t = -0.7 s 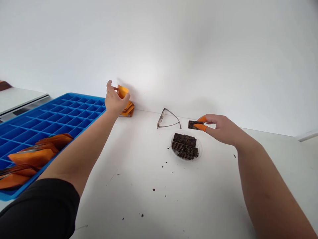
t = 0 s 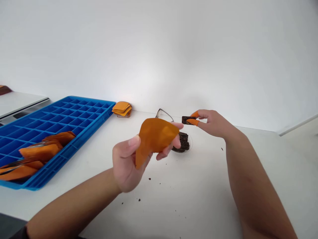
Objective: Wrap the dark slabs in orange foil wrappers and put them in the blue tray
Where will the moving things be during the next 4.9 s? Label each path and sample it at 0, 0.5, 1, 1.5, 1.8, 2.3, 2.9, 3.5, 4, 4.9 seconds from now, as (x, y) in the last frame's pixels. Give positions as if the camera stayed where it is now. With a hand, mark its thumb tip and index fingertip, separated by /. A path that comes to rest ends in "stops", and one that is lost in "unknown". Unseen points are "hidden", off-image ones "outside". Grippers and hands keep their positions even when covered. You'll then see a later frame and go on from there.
orange foil wrapper: (156, 138) (146, 132) (154, 136) (159, 128) (159, 124) (153, 110) (155, 128) (174, 152) (176, 153) (164, 146)
dark pressed slab: (189, 120) (191, 118) (189, 122) (189, 122) (193, 120) (187, 124) (182, 129) (180, 129) (181, 132) (170, 126)
left hand: (150, 128)/(180, 126) (147, 115)/(157, 119) (163, 123)/(157, 128) (150, 117)/(152, 126) (147, 116)/(152, 125) (163, 125)/(165, 129) (174, 143)/(182, 142) (174, 150)/(181, 146) (168, 150)/(177, 144) (164, 140)/(173, 137)
right hand: (188, 120)/(190, 122) (191, 118)/(193, 118) (189, 121)/(191, 124) (189, 120)/(191, 121) (190, 120)/(191, 121) (188, 122)/(189, 124) (186, 128)/(183, 130) (186, 127)/(183, 128) (182, 128)/(182, 127) (178, 137)/(174, 131)

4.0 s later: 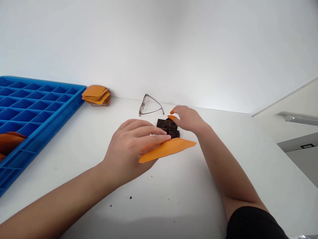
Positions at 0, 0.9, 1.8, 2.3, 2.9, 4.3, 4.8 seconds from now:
orange foil wrapper: (168, 149) (156, 147) (147, 136) (146, 130) (153, 136) (145, 139) (149, 142)
dark pressed slab: (170, 121) (160, 118) stops
left hand: (159, 145)/(170, 139) (154, 139)/(167, 135) (137, 132)/(150, 134) (144, 128)/(145, 143) (139, 132)/(150, 129) (152, 168)/(166, 121) (159, 163)/(160, 125)
right hand: (172, 117)/(171, 115) (174, 135)/(170, 130) (158, 126)/(157, 137) (163, 124)/(144, 132) (164, 127)/(154, 128) (163, 138)/(151, 148) (163, 148)/(153, 148)

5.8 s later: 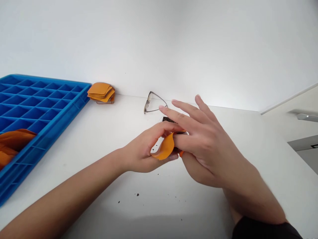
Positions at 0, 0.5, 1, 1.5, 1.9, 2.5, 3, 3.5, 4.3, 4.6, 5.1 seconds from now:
orange foil wrapper: (165, 147) (157, 144) (163, 145) (168, 143) (164, 140) (165, 150) (162, 143) (155, 140) (156, 142) (153, 140) (154, 132)
left hand: (179, 158)/(189, 135) (176, 157)/(176, 134) (182, 166)/(182, 136) (176, 149)/(185, 132) (173, 176)/(178, 147) (174, 159)/(182, 143) (166, 152)/(182, 138) (165, 145)/(180, 140) (165, 147)/(173, 137) (163, 145)/(169, 137) (156, 136)/(166, 132)
right hand: (182, 143)/(176, 152) (175, 142)/(166, 151) (176, 141)/(164, 154) (182, 137)/(171, 155) (183, 138)/(159, 154) (184, 141)/(172, 155) (186, 137)/(174, 156) (183, 135)/(156, 154) (176, 135)/(164, 147) (169, 135)/(157, 144) (197, 136)/(170, 139)

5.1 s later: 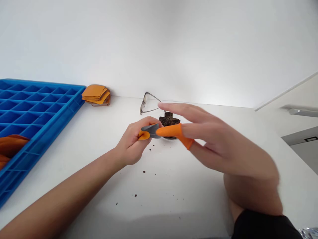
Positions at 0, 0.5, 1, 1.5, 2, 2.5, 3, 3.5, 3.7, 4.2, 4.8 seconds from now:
orange foil wrapper: (149, 132) (154, 143) (154, 145) (153, 145) (154, 146) (155, 147) (156, 148) (157, 148) (157, 148) stops
dark pressed slab: (168, 115) (168, 115) (168, 115) (168, 115) (168, 115) (168, 115) (168, 115) (168, 119) (168, 118) (173, 106) (182, 151)
left hand: (151, 137)/(161, 132) (158, 143)/(166, 137) (160, 148)/(168, 138) (163, 149)/(169, 137) (159, 149)/(169, 137) (162, 151)/(170, 137) (164, 155)/(170, 139) (161, 154)/(171, 139) (165, 155)/(171, 139) (159, 152)/(168, 136) (158, 158)/(171, 135)
right hand: (190, 135)/(163, 139) (179, 108)/(173, 104) (173, 113)/(170, 113) (174, 115)/(170, 115) (171, 116)/(172, 117) (170, 119)/(170, 120) (171, 119)/(170, 118) (171, 119)/(170, 119) (171, 119)/(170, 118) (188, 106)/(188, 99) (217, 131)/(196, 145)

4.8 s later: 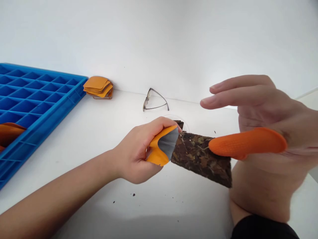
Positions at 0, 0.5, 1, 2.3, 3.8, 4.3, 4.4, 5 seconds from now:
orange foil wrapper: (162, 145) (164, 153) (162, 150) (168, 151) (164, 130) (162, 128) (161, 129) (160, 121)
dark pressed slab: (201, 158) (188, 158) (176, 144) hidden hidden hidden hidden hidden
left hand: (163, 159)/(178, 136) (162, 169)/(184, 139) (159, 166)/(184, 136) (168, 163)/(188, 140) (169, 126)/(171, 130) (172, 130)/(171, 132) (172, 132)/(171, 132) (131, 145)/(133, 115)
right hand: (239, 136)/(214, 150) (221, 135)/(205, 160) (200, 148)/(186, 146) (186, 140)/(181, 146) (185, 130)/(177, 133) (185, 129)/(175, 127) (182, 129)/(172, 127) (170, 126)/(165, 119)

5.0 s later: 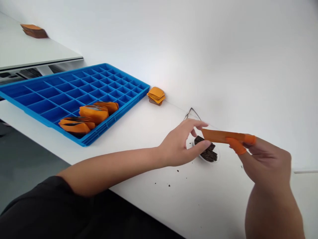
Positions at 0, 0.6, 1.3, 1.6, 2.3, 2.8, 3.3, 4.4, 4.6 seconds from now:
orange foil wrapper: (221, 136) (99, 117) (81, 114) (86, 114) (81, 112) (74, 112) (75, 112) (83, 114) (83, 114)
left hand: (211, 144)/(208, 126) (159, 194)/(171, 178) unknown
right hand: (228, 142)/(228, 136) (115, 117)/(111, 120) (93, 113)/(99, 123) (100, 113)/(103, 121) (96, 109)/(97, 119) (82, 105)/(87, 112) (83, 106)/(88, 118) (91, 112)/(91, 111) (92, 115)/(93, 115)

